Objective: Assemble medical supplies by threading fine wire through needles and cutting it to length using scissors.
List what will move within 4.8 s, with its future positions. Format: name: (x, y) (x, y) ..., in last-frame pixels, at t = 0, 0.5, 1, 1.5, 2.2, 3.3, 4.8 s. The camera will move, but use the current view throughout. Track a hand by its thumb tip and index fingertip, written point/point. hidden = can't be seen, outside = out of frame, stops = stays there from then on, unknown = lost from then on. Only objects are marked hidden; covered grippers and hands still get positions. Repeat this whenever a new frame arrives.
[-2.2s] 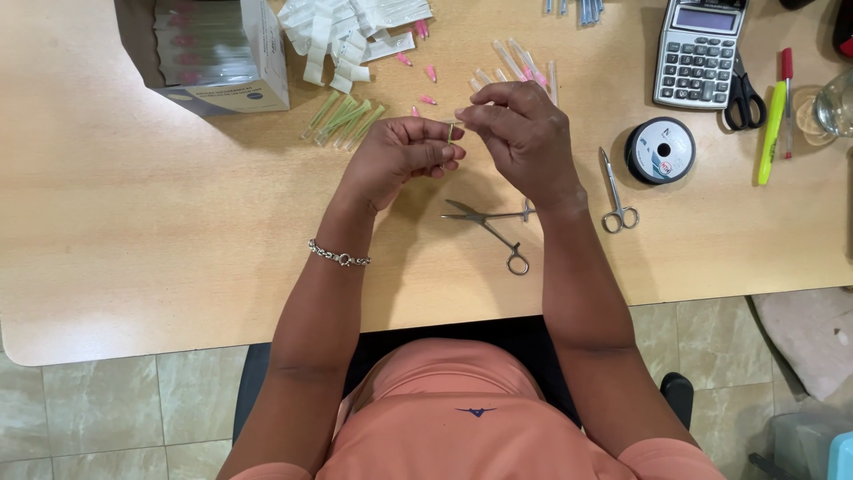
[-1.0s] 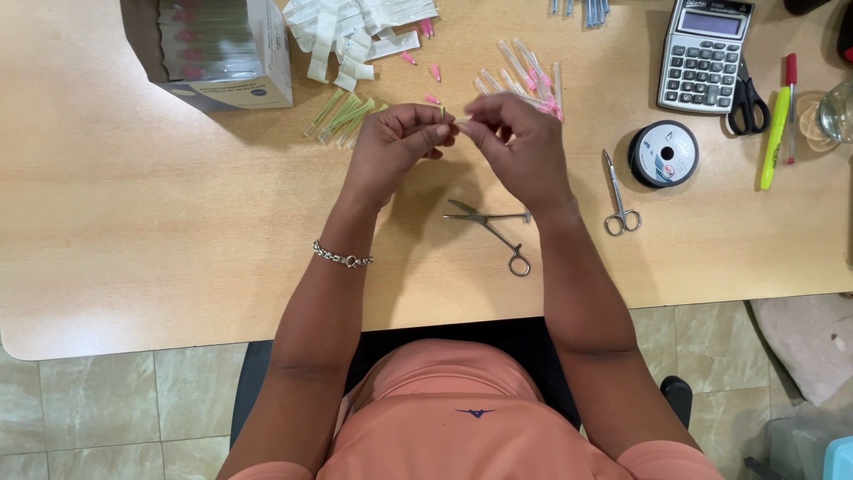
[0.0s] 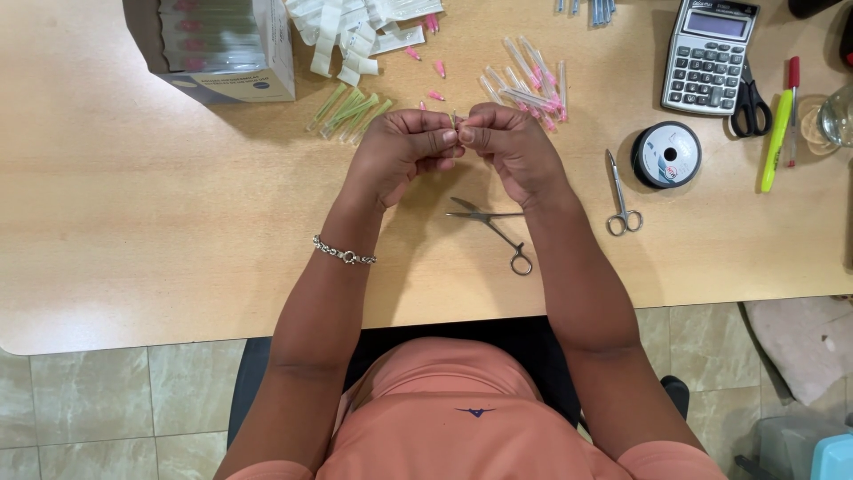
thin needle with green thread: (454, 123) (458, 136) (457, 149) (471, 127) (465, 118) (461, 119) (471, 116)
left hand: (459, 137)/(453, 127) (454, 149)/(436, 128) (455, 151)/(436, 124) (474, 133)/(472, 120) (457, 124)/(457, 132) (451, 124)/(450, 115) (464, 123)/(468, 122)
right hand: (455, 134)/(464, 130) (460, 151)/(469, 120) (459, 149)/(456, 148) (479, 118)/(477, 121) (462, 141)/(460, 107) (480, 114)/(480, 114) (480, 106)/(480, 108)

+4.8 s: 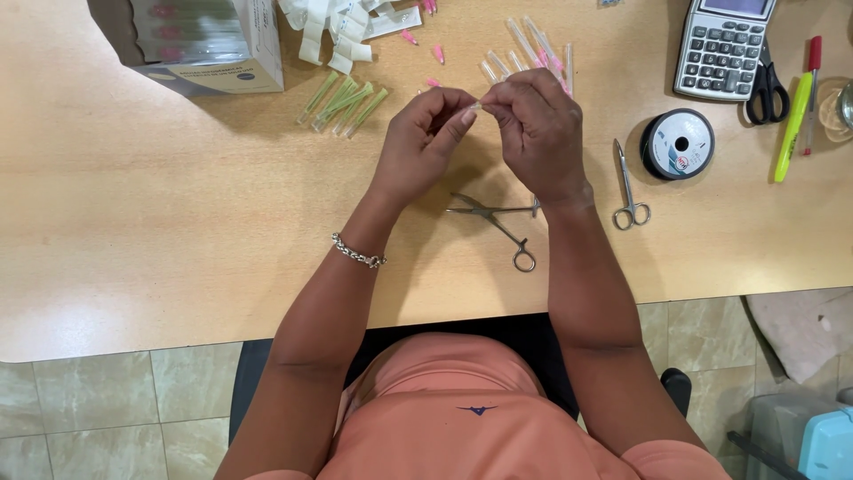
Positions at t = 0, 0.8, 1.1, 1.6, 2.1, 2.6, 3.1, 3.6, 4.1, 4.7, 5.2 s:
thin needle with green thread: (476, 107) (468, 117) (471, 119) (473, 113) (472, 138) (469, 134) (466, 131) (472, 122) (477, 114) (553, 96) (598, 117)
clear needle cap: hidden hidden hidden (448, 122) (464, 139) (464, 135) (461, 133) hidden hidden hidden hidden
left hand: (468, 114)/(472, 113) (454, 117)/(458, 116) (453, 120)/(462, 119) (466, 127)/(471, 108) (460, 139)/(462, 145) (461, 136)/(461, 139) (458, 137)/(461, 133) (449, 137)/(450, 138) (455, 127)/(464, 116) (514, 111)/(524, 101) (553, 128)/(561, 121)
right hand: (486, 96)/(486, 97) (469, 119)/(472, 105) (463, 133)/(468, 100) (486, 112)/(483, 94) (470, 149)/(470, 119) (466, 141)/(470, 123) (465, 139)/(471, 124) (477, 137)/(478, 129) (502, 116)/(502, 99) (595, 116)/(597, 98) (650, 126)/(660, 117)

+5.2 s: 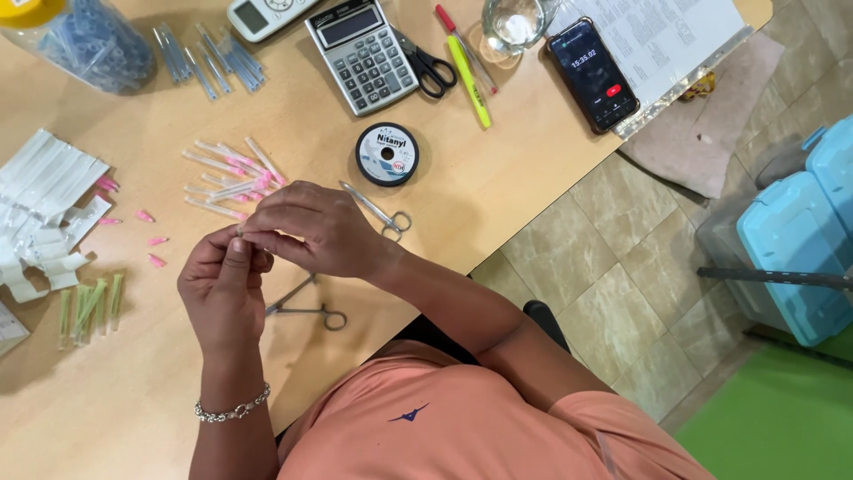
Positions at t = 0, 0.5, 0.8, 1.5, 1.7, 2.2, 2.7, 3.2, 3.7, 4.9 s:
thin needle with green thread: (240, 229) (281, 215) (303, 207) (365, 186) (332, 200) hidden hidden hidden hidden hidden
clear needle cap: hidden hidden hidden (350, 196) (327, 205) hidden hidden hidden hidden hidden
black spool of green nylon line: (386, 155) (386, 155) (386, 155) (386, 155) (386, 155) (409, 157) (442, 157) (339, 226) (319, 249) (374, 233)
left hand: (241, 240)/(245, 229) (296, 210)/(301, 199) (341, 197)/(345, 190) (352, 204)/(357, 194) (318, 215)/(321, 206) (65, 294)/(70, 282) (91, 289)/(93, 285) (250, 304)/(229, 280) (280, 299)/(279, 275) outside
right hand: (249, 234)/(245, 227) (317, 197)/(316, 194) (373, 181)/(367, 173) (387, 172)/(383, 165) (393, 166)/(386, 150) (395, 189)/(414, 128) (415, 181)/(442, 132) (315, 288)/(329, 189) (284, 273)/(299, 226) (360, 237)/(350, 219)

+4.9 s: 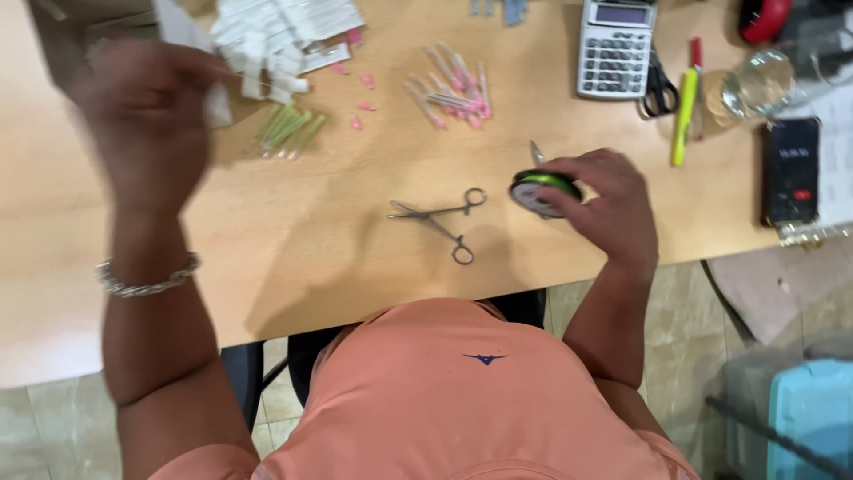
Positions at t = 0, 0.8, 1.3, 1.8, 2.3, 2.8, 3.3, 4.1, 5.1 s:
black spool of green nylon line: (546, 192) (587, 262) (560, 239) (570, 245) (615, 172) (598, 155) stops
small steel scissors: (538, 157) (538, 157) (538, 157) (538, 157) (538, 157) (538, 157) (554, 185) (555, 174) (562, 168)
right hand: (541, 189)/(545, 169) (589, 237)/(574, 239) (550, 214)/(544, 206) (567, 219)/(564, 216) (599, 149)/(600, 145) (572, 179)/(586, 162) (559, 216)/(569, 205) (539, 188)/(544, 194) (516, 179)/(527, 172)

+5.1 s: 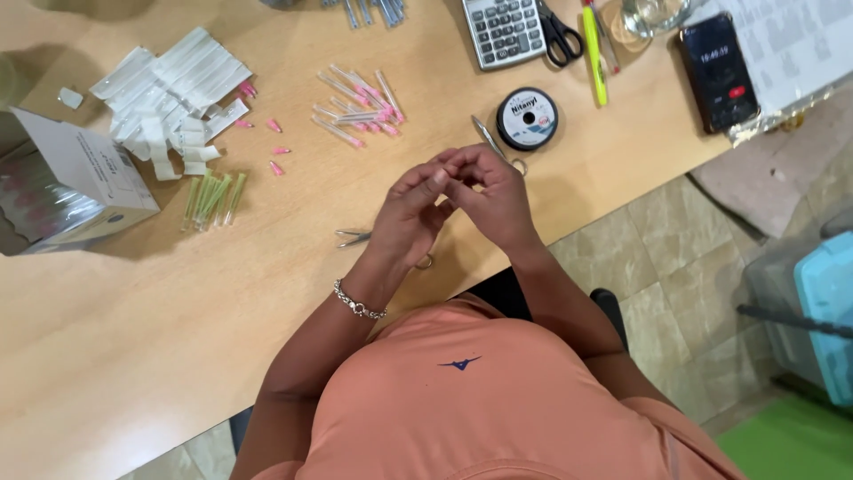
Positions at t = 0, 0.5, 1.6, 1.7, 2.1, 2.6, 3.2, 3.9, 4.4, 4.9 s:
needle with pink hub: hidden hidden (355, 153) (359, 159) (390, 180) (410, 174) (422, 168) (340, 158) (279, 158) (277, 166)
left hand: (443, 171)/(453, 169) (429, 170)/(437, 167) (358, 151)/(348, 149) (363, 160)/(355, 158) (385, 189)/(383, 189) (372, 197)/(377, 195) (377, 164)/(374, 146) (339, 157)/(337, 152) (279, 159)/(272, 143) (273, 164)/(263, 144)
right hand: (441, 175)/(450, 164) (424, 178)/(430, 170) (408, 170)/(408, 162) (402, 174)/(403, 163) (390, 179)/(390, 171) (433, 156)/(433, 164) (425, 168)/(426, 162) (397, 179)/(409, 172) (339, 191)/(343, 189) (356, 186)/(353, 197)

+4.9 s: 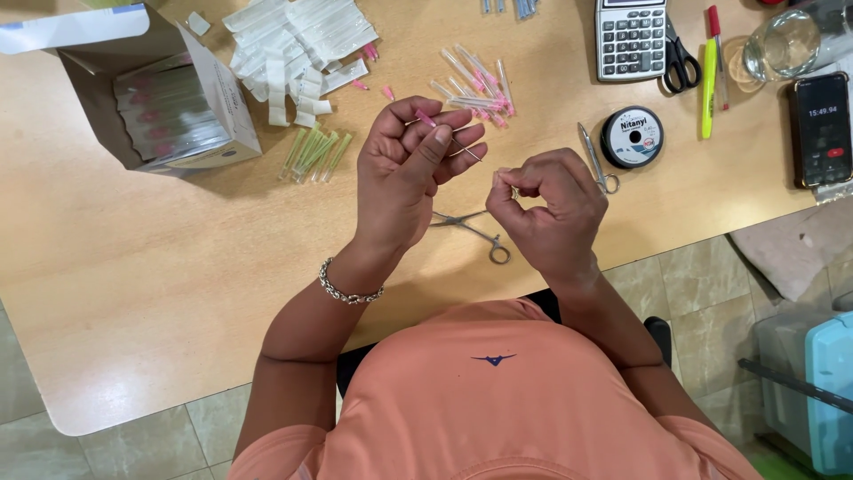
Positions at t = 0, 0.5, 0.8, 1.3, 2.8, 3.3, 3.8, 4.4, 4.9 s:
needle with pink hub: (444, 132) (448, 134) (451, 137) (456, 139) (484, 154) (503, 180) (497, 170) (500, 175) (502, 177)
length of fine green nylon line: (494, 171) (493, 168) (490, 165) (493, 162) hidden (510, 222) (497, 231) (498, 224) (500, 217)
left hand: (443, 129)/(435, 107) (449, 130)/(439, 112) (451, 132)/(441, 115) (454, 135)/(442, 116) (492, 161)/(471, 113) (506, 178)/(497, 155) (498, 168)/(497, 147) (503, 172)/(500, 153) (505, 174)/(502, 155)
right hand: (510, 167)/(510, 177) (511, 165)/(509, 176) (502, 164)/(504, 171) (480, 174)/(519, 142) (502, 184)/(531, 148) (618, 110)/(627, 119) (569, 118)/(576, 99) (583, 79)/(581, 74) (538, 103)/(540, 101)

